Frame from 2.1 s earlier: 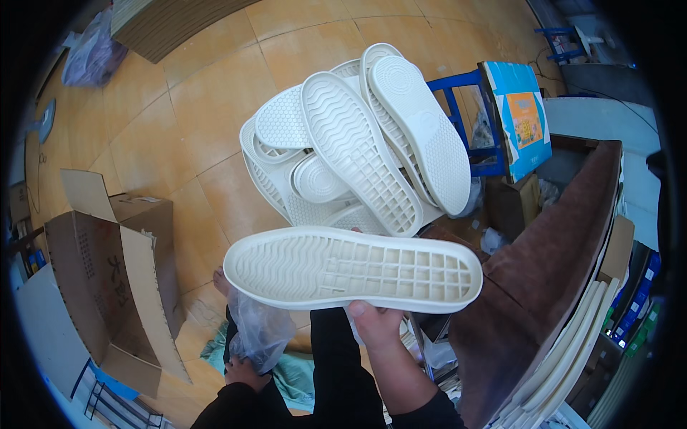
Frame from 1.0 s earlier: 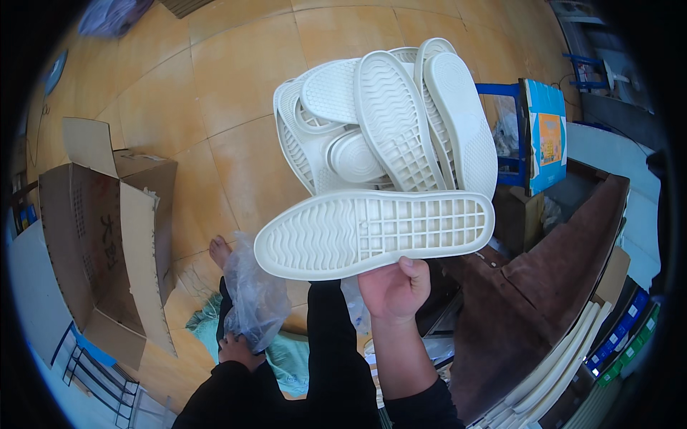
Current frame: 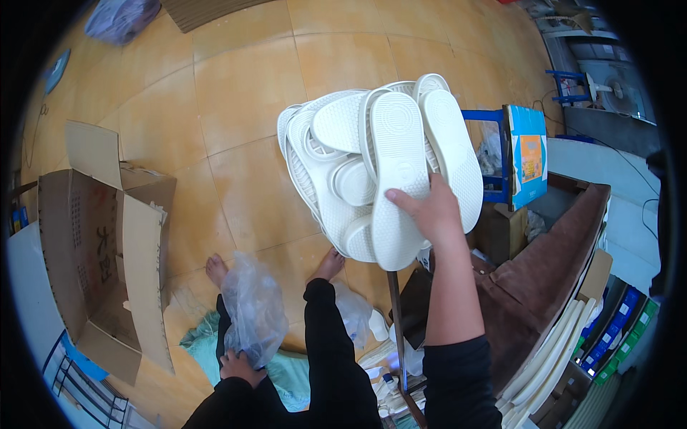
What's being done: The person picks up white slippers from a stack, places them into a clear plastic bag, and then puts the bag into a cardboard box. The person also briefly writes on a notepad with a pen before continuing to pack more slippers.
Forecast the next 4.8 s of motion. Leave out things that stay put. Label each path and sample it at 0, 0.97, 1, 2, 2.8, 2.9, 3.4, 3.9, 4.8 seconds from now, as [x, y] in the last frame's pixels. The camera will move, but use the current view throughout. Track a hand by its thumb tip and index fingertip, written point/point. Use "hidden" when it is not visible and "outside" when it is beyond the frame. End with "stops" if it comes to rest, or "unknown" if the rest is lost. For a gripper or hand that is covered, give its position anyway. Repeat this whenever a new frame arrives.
white slipper sole: [399, 180] [385, 172] [391, 181] [391, 181] [391, 181] [391, 181] [391, 181] [391, 181] [374, 220]
white slipper sole: [453, 156] [453, 156] [453, 156] [563, 154] [589, 166] [594, 165] [513, 148] [449, 154] [423, 179]
clear plastic bag: [253, 309] [255, 306] [255, 306] [252, 305] [255, 304] [256, 304] [253, 307] [253, 308] [312, 274]
left hand: [265, 374]/[242, 358] [264, 372]/[240, 354] [264, 372]/[240, 354] [260, 369]/[237, 353] [264, 368]/[239, 350] [263, 368]/[238, 349] [262, 368]/[240, 351] [265, 371]/[242, 354] [326, 217]/[329, 220]
right hand: [394, 193]/[426, 181] [396, 168]/[414, 155] [399, 164]/[421, 149] [556, 171]/[575, 146] [569, 204]/[636, 179] [577, 211]/[643, 186] [508, 152]/[524, 112] [435, 156]/[457, 149] [416, 159]/[417, 152]

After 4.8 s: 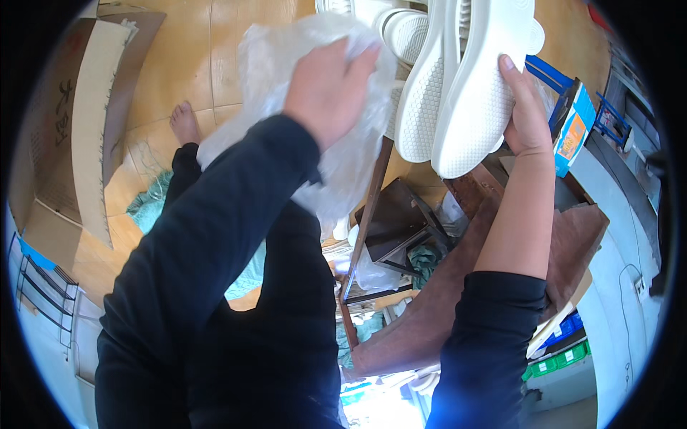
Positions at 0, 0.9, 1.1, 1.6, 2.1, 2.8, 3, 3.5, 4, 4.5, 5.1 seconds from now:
white slipper sole: [427, 86] [298, 203] [260, 236] [179, 218] [217, 212] [178, 200] [190, 179] [216, 154] [223, 118] hidden hidden
white slipper sole: [485, 80] [360, 213] [317, 246] [214, 227] [255, 209] [205, 195] [221, 181] [262, 158] [261, 124] [232, 120] hidden
clear plastic bag: [311, 129] [212, 155] [181, 146] [138, 110] [197, 153] [198, 181] [201, 175] [155, 173] [209, 130] [223, 108] [210, 82]
left hand: [363, 59]/[359, 69] [151, 119]/[156, 124] [138, 106]/[137, 103] [156, 139]/[152, 125] [242, 267]/[258, 226] [271, 297]/[276, 275] [185, 279]/[183, 264] [156, 280]/[154, 278] [200, 275]/[180, 244] [258, 171]/[258, 160] [211, 104]/[210, 102]
right hand: [502, 52]/[488, 53] [351, 250]/[343, 198] [304, 299]/[300, 231] [220, 257]/[232, 195] [243, 218]/[254, 190] [213, 209]/[232, 178] [215, 211]/[233, 182] [228, 198]/[246, 176] [255, 128]/[261, 127] [231, 125]/[251, 116] [225, 108]/[230, 106]

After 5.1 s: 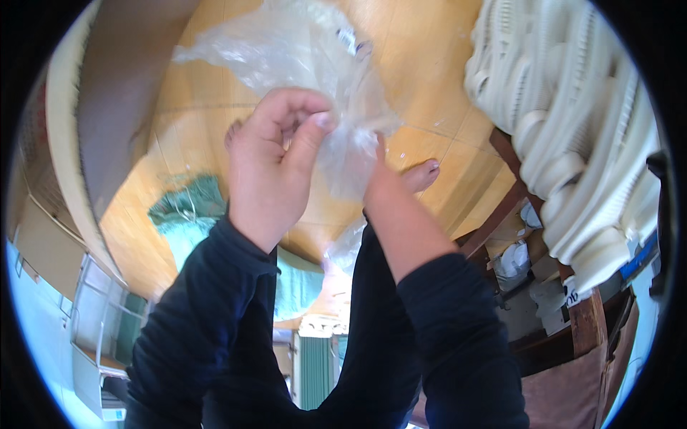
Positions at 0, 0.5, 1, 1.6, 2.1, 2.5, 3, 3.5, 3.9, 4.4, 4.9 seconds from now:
stack of white slipper soles: [606, 252] [606, 252] [609, 260] [650, 272] [651, 252] [639, 292] [465, 388] [410, 304] [391, 228] [334, 170] [332, 91]
clear plastic bag: [306, 70] [317, 69] [327, 71] [346, 81] [346, 81] [346, 81] [346, 81] [346, 81] [329, 75] [335, 89] [333, 81]
left hand: [326, 126]/[324, 121] [332, 164]/[334, 159] [313, 163]/[319, 141] [378, 178]/[366, 153] [653, 243]/[651, 154] [607, 321]/[631, 231] outside/[357, 378] [335, 304]/[317, 251] [358, 168]/[342, 146] [350, 183]/[354, 156] [388, 200]/[407, 161]
right hand: [321, 118]/[323, 113] [341, 171]/[343, 166] [582, 280]/[566, 245] [633, 279]/[624, 239] [635, 249]/[619, 206] [613, 291]/[610, 246] [443, 393]/[432, 335] [401, 320]/[402, 278] [382, 229]/[385, 186] [345, 193]/[359, 142] [334, 118]/[345, 87]

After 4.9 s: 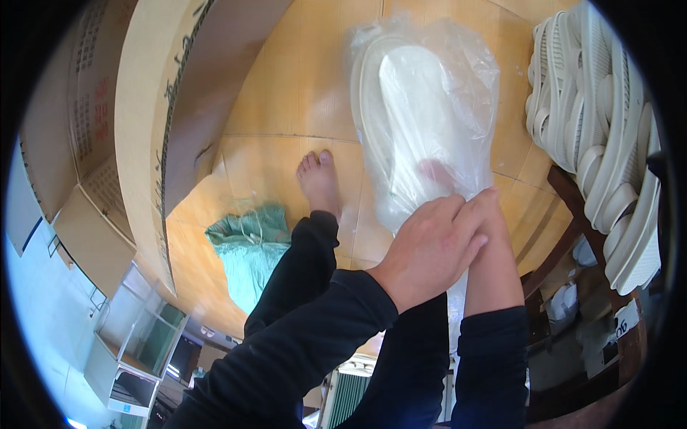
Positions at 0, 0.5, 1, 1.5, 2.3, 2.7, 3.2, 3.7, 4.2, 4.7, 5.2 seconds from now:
stack of white slipper soles: [416, 129] [388, 125] [428, 102] [484, 114] [484, 114] [484, 114] [484, 114] [484, 114] hidden hidden hidden
pair of white slipper soles: hidden hidden hidden hidden hidden hidden hidden [486, 317] [418, 207] [417, 154] [401, 159]
clear plastic bag: [424, 118] [398, 125] [410, 109] [413, 90] [413, 108] [415, 105] [423, 106] [429, 105] [411, 110] [414, 119] [409, 126]
left hand: [469, 237]/[490, 198] [424, 227]/[431, 213] [432, 206]/[436, 162] [429, 183]/[424, 152] [384, 191]/[377, 168] [408, 212]/[410, 197] [425, 205]/[428, 199] [453, 209]/[444, 202] [455, 227]/[460, 210] [449, 238]/[448, 225] [450, 261]/[442, 256]
right hand: [415, 156]/[422, 125] [408, 98]/[408, 79] [428, 190]/[449, 173] [468, 154]/[458, 140] unknown

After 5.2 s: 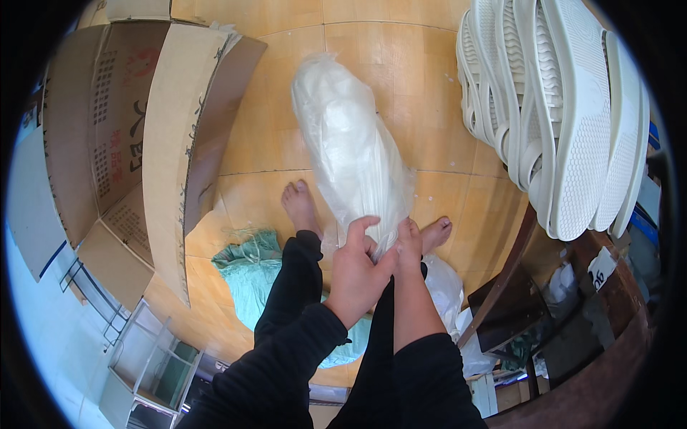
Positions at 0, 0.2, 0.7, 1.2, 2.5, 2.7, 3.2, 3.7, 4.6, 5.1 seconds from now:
pair of white slipper soles: [360, 177] [344, 168] [327, 180] [185, 412] [169, 117] [194, 110] [190, 115] [201, 98] [206, 117] hidden
clear plastic bag: [352, 150] [342, 152] [335, 182] [210, 425] [180, 91] [209, 84] [210, 97] [222, 86] [232, 97] [207, 110]
open cardboard box: [142, 148] [142, 148] [142, 148] [142, 148] [142, 148] [142, 148] [141, 147] [148, 142] [168, 150] [183, 171]
left hand: [392, 245]/[386, 243] [385, 249]/[372, 258] [311, 296]/[302, 315] unknown
right hand: [396, 212]/[394, 213] [381, 192]/[389, 186] [409, 250]/[418, 240] [316, 361]/[306, 344] [204, 61]/[203, 41] [162, 7]/outside [236, 70]/[246, 62] [234, 70]/[241, 62] [219, 85]/[226, 73] [215, 67]/[234, 70]

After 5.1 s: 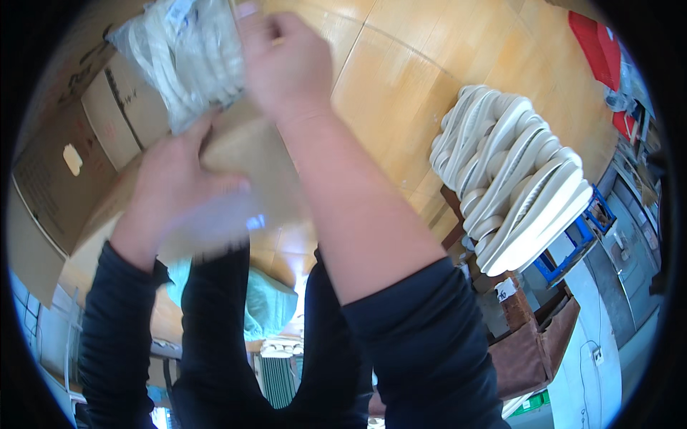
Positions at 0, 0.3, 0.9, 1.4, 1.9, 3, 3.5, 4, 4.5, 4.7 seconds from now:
open cardboard box: [140, 139] [119, 135] [109, 157] [97, 142] [95, 149] hidden hidden hidden hidden hidden
left hand: [228, 160]/[217, 109] [228, 136]/[212, 115] [221, 174]/[209, 171] [212, 121]/[195, 113] [223, 119]/[200, 113] [233, 182]/[231, 175] [227, 185]/[220, 180] [234, 185]/[225, 179] [231, 189]/[228, 177] [235, 195]/[232, 178]
right hand: [263, 32]/[275, 44] [377, 159]/[387, 150] [407, 160]/[420, 148] [418, 177]/[431, 162] [427, 190]/[444, 172] [420, 181]/[431, 168] [418, 157]/[434, 147] [416, 164]/[431, 150] [427, 178]/[440, 159] [429, 185]/[444, 166]

